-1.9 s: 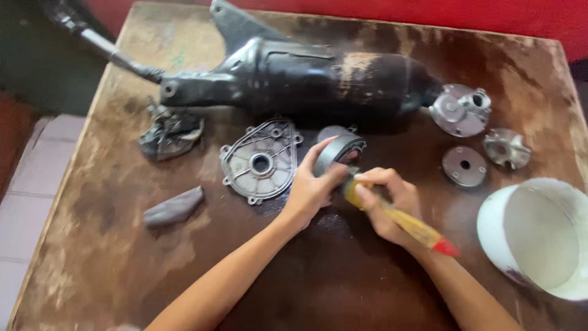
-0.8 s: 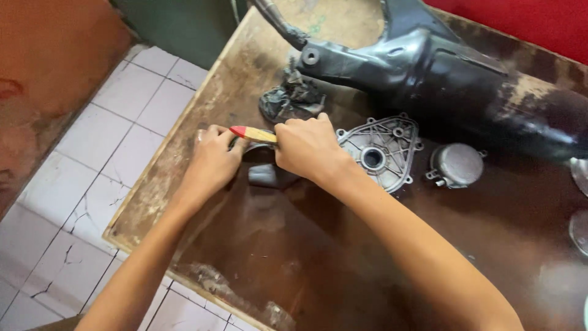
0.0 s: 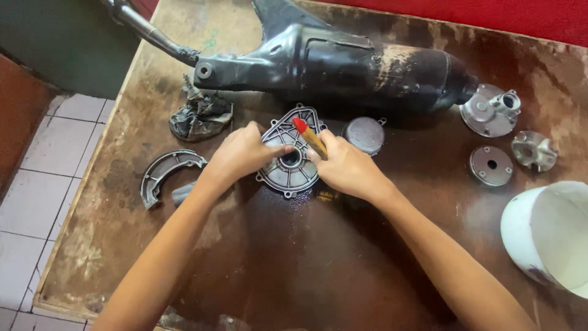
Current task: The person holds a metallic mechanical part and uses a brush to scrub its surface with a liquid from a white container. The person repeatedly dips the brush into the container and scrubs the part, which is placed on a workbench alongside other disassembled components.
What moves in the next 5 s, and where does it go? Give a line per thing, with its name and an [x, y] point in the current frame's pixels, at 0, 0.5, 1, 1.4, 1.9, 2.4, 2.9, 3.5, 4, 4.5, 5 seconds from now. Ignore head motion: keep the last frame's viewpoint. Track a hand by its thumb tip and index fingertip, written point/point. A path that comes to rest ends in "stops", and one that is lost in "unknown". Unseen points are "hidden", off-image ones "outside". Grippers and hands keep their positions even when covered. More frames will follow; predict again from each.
ribbed metal gear cover: [290, 154] [364, 155] [447, 174] [435, 163] [395, 160] [388, 151] [377, 153] [374, 158] [374, 158] [372, 146] [371, 148]
yellow paintbrush with red tip: [318, 152] [410, 161] outside outside outside [433, 166] [420, 177] [408, 181] [417, 178] [429, 184] [443, 185]
left hand: [290, 151]/[258, 138] [318, 127]/[354, 137] [374, 134]/[434, 152] [375, 137]/[411, 143] [336, 147]/[376, 140] [347, 131]/[380, 135] [335, 136]/[363, 140] [334, 138]/[355, 138] [331, 138]/[355, 137] [320, 132]/[351, 133] [317, 133]/[347, 130]
right hand: [308, 151]/[320, 146] [385, 150]/[386, 153] outside outside outside [408, 140]/[398, 135] [404, 145]/[397, 140] [386, 156]/[382, 152] [403, 147]/[398, 139] [412, 156]/[405, 152] [428, 155]/[418, 151]

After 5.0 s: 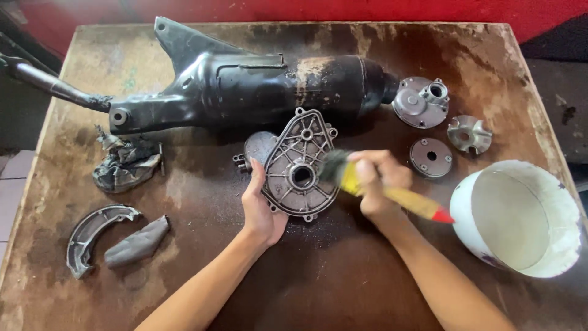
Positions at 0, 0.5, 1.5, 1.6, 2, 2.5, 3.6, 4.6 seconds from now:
ribbed metal gear cover: [301, 167] [307, 174] [313, 179] [312, 179] [313, 181] [304, 173] [315, 176] [302, 172]
yellow paintbrush with red tip: [383, 189] [365, 187] [363, 185] [348, 201] [361, 191] [371, 213] [353, 208] [375, 184]
left hand: [251, 159]/[285, 149] [261, 161]/[290, 153] [269, 162]/[300, 159] [268, 163]/[286, 158] [269, 163]/[299, 161] [256, 163]/[285, 153] [269, 167]/[279, 157] [256, 165]/[288, 155]
right hand: [363, 162]/[355, 160] [348, 157]/[343, 155] [348, 159]/[343, 150] [326, 176]/[321, 168] [341, 165]/[333, 169] [342, 192]/[332, 186] [330, 183]/[322, 173] [350, 159]/[359, 154]

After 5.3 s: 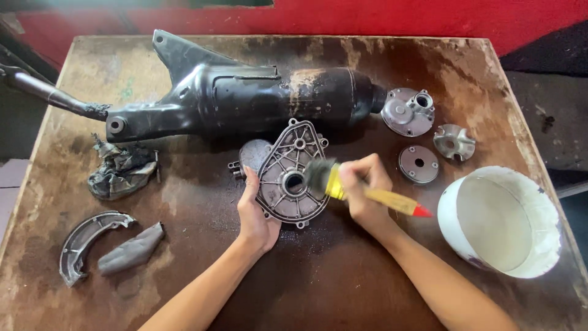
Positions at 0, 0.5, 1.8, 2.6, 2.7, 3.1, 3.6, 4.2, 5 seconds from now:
yellow paintbrush with red tip: [366, 191] [371, 204] [369, 195] [368, 189] [349, 213] [354, 198] [352, 191] [352, 195] [349, 196]
left hand: [247, 169]/[276, 157] [245, 168]/[276, 157] [240, 165]/[273, 153] [255, 167]/[279, 156] [254, 168]/[270, 157] [259, 166]/[285, 158] [258, 169]/[269, 158] [258, 163]/[286, 155] [256, 164]/[282, 153]
right hand: [344, 170]/[348, 172] [346, 182]/[350, 185] [347, 172]/[353, 174] [351, 165]/[353, 165] [324, 194]/[332, 188] [332, 174]/[336, 172] [326, 171]/[330, 170] [333, 171]/[337, 168] [329, 174]/[334, 170]

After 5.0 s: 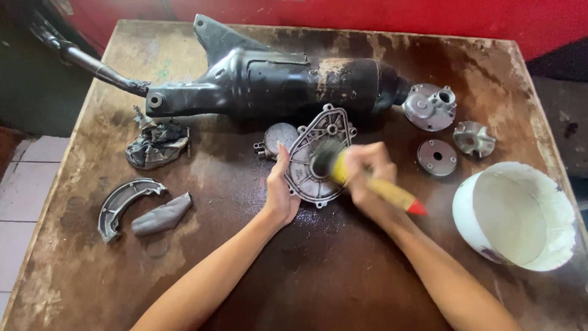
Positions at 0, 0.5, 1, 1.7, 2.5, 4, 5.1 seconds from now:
ribbed metal gear cover: [319, 158] [323, 164] [324, 164] [319, 161] [305, 153] [322, 166] [322, 162]
yellow paintbrush with red tip: [367, 181] [370, 177] [374, 172] [358, 194] [373, 189] [359, 186] [374, 170]
left hand: [279, 147]/[304, 140] [285, 149]/[314, 149] [285, 149]/[316, 148] [279, 147]/[313, 147] [256, 147]/[292, 136] [284, 148]/[318, 150] [277, 148]/[304, 145]
right hand: [349, 159]/[354, 156] [355, 153]/[357, 151] [359, 148]/[361, 147] [330, 180]/[331, 177] [350, 169]/[351, 170] [337, 165]/[345, 159] [355, 142]/[360, 141]

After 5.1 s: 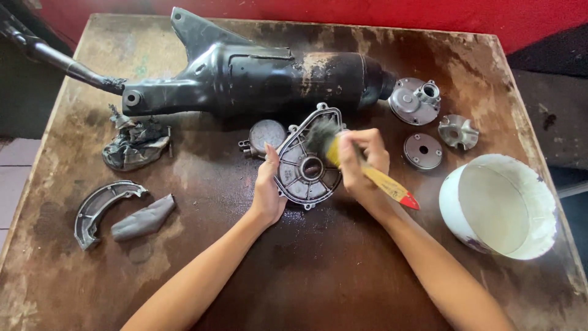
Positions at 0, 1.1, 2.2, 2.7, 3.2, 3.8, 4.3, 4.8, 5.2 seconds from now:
ribbed metal gear cover: [310, 160] [308, 160] [302, 156] [296, 154] [299, 156] [312, 165] [314, 166] [308, 165] [310, 163]
yellow paintbrush with red tip: [362, 167] [351, 178] [354, 202] [360, 197] [361, 188] [519, 175] [436, 161] [351, 167] [372, 144]
left hand: [264, 147]/[291, 143] [268, 147]/[299, 146] [255, 146]/[287, 137] [246, 147]/[278, 138] [251, 145]/[285, 138] [271, 142]/[299, 144] [272, 143]/[308, 143] [269, 150]/[301, 146] [267, 147]/[300, 146]
right hand: [342, 140]/[347, 138] [332, 152]/[334, 150] [325, 189]/[326, 186] [334, 180]/[333, 181] [331, 175]/[332, 176] [496, 165]/[498, 170] [405, 136]/[405, 138] [339, 129]/[339, 133] [342, 126]/[342, 129]

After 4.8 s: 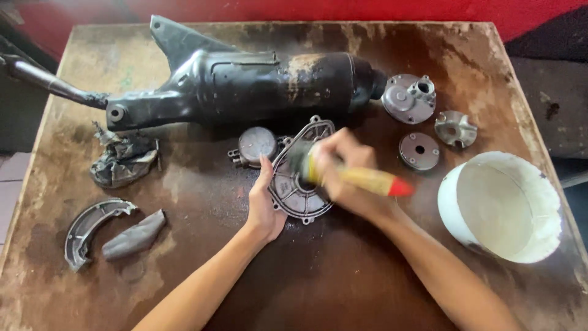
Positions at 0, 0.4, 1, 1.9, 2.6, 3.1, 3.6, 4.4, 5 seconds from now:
yellow paintbrush with red tip: [346, 175] [368, 150] [367, 166] [357, 172] [360, 168] [355, 171] [364, 171] [342, 188] [341, 184]
left hand: [262, 158]/[296, 152] [261, 156]/[295, 152] [250, 155]/[288, 149] [259, 159]/[290, 150] [262, 158]/[299, 158] [262, 159]/[294, 153] [255, 158]/[286, 149] [257, 156]/[290, 147] [261, 157]/[294, 151]
right hand: [333, 135]/[333, 139] [335, 132]/[336, 135] [340, 145]/[340, 143] [333, 141]/[333, 140] [339, 135]/[339, 135] [332, 144]/[333, 143] [340, 142]/[339, 144] [315, 173]/[312, 163] [306, 179]/[302, 171]

